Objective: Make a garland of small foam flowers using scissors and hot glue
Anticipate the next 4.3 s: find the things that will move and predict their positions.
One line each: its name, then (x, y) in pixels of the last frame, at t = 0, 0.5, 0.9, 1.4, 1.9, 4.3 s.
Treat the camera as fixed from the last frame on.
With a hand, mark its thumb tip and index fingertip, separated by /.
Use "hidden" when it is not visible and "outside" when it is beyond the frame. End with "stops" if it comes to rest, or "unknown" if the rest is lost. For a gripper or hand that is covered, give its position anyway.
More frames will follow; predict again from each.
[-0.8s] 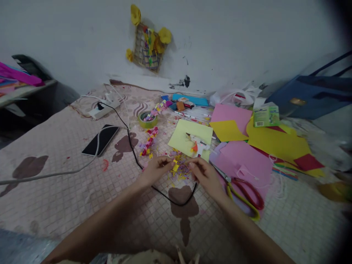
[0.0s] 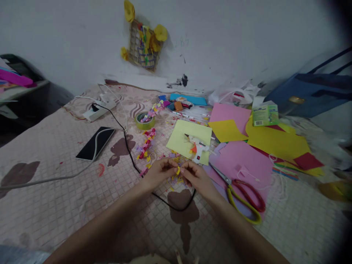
scissors with red and yellow handles: (232, 186) (232, 186) (232, 186) (232, 186) (233, 187) (190, 182)
small yellow foam piece: (178, 170) (176, 170) (176, 170) (176, 171) (180, 167) (168, 155)
left hand: (181, 170)/(178, 168) (177, 167)/(174, 170) (178, 169)/(175, 171) (178, 170)/(174, 171) (179, 165)/(176, 167) (169, 154)/(166, 158)
right hand: (180, 167)/(182, 173) (178, 170)/(181, 174) (177, 171)/(180, 176) (200, 168)/(199, 171) (235, 196)/(245, 195) (185, 191)/(190, 197)

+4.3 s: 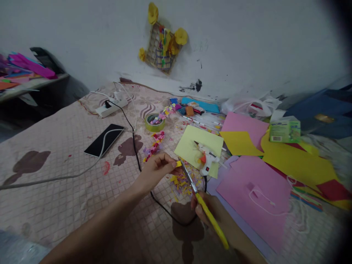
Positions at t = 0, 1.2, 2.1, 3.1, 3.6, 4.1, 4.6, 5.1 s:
scissors with red and yellow handles: (199, 197) (210, 184) (209, 188) (200, 197) stops
small yellow foam piece: (179, 164) (192, 184) (190, 175) (185, 161) stops
left hand: (179, 163)/(175, 166) (194, 184)/(188, 186) (193, 175)/(189, 176) (186, 160)/(182, 163) stops
right hand: (193, 205)/(197, 213) (194, 189)/(192, 189) (200, 192)/(194, 195) (191, 201)/(197, 209) (190, 203)/(197, 209) stops

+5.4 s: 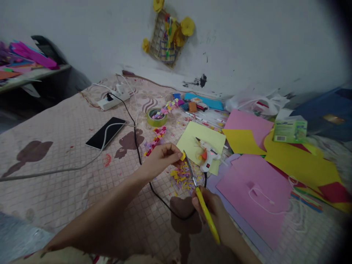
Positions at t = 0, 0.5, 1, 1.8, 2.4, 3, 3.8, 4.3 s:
scissors with red and yellow handles: (199, 191) (199, 191) (199, 191) (198, 192) (198, 192) (211, 181) (215, 184) (201, 191)
small yellow foam piece: (183, 156) (183, 156) (184, 157) (185, 155) (185, 155) (201, 189) (198, 180) (186, 155)
left hand: (185, 155)/(181, 158) (185, 154)/(180, 158) (186, 155)/(182, 157) (186, 155)/(183, 158) (186, 155)/(183, 157) (202, 188)/(203, 191) (201, 181)/(194, 184) (187, 156)/(184, 159)
right hand: (190, 198)/(197, 205) (191, 196)/(196, 206) (193, 197)/(196, 206) (191, 197)/(194, 205) (189, 198)/(195, 206) (206, 187)/(198, 198) (203, 188)/(201, 197) (194, 197)/(196, 204)

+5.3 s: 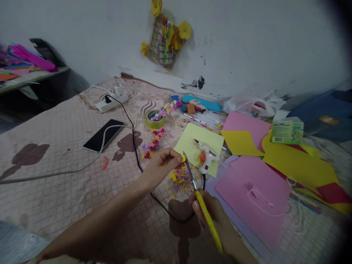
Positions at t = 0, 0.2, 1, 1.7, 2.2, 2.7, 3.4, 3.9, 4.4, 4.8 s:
scissors with red and yellow handles: (198, 194) (198, 195) (198, 195) (198, 195) (205, 189) (210, 183) (216, 185) (208, 190) (199, 195) (200, 195)
small yellow foam piece: (184, 158) (184, 158) (184, 158) (183, 157) (184, 162) (194, 192) (198, 185) (183, 157) stops
left hand: (184, 158)/(182, 162) (184, 158)/(182, 162) (185, 158)/(182, 162) (183, 156)/(181, 160) (186, 161)/(182, 165) (195, 190)/(195, 190) (201, 185)/(194, 187) (183, 156)/(179, 159) stops
right hand: (189, 202)/(196, 211) (190, 203)/(197, 211) (191, 202)/(195, 210) (189, 203)/(196, 212) (196, 194)/(197, 204) (197, 192)/(201, 203) (200, 189)/(202, 195) unknown

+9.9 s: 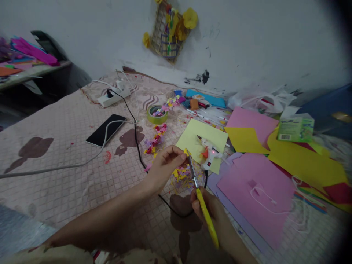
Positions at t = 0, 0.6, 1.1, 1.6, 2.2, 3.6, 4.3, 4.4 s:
small yellow foam piece: (186, 152) (187, 152) (187, 152) (184, 153) (182, 154) (180, 158) (178, 161) (178, 160)
left hand: (187, 156)/(184, 158) (188, 156)/(185, 158) (187, 155)/(184, 158) (185, 153)/(183, 155) (185, 156)/(181, 157) (184, 159)/(178, 160) (181, 160)/(177, 163) (181, 161)/(177, 163)
right hand: (191, 200)/(197, 209) (191, 201)/(196, 209) (190, 201)/(194, 210) (189, 203)/(198, 210) (191, 203)/(198, 210) (195, 201)/(198, 209) (196, 207)/(201, 214) (196, 207)/(201, 214)

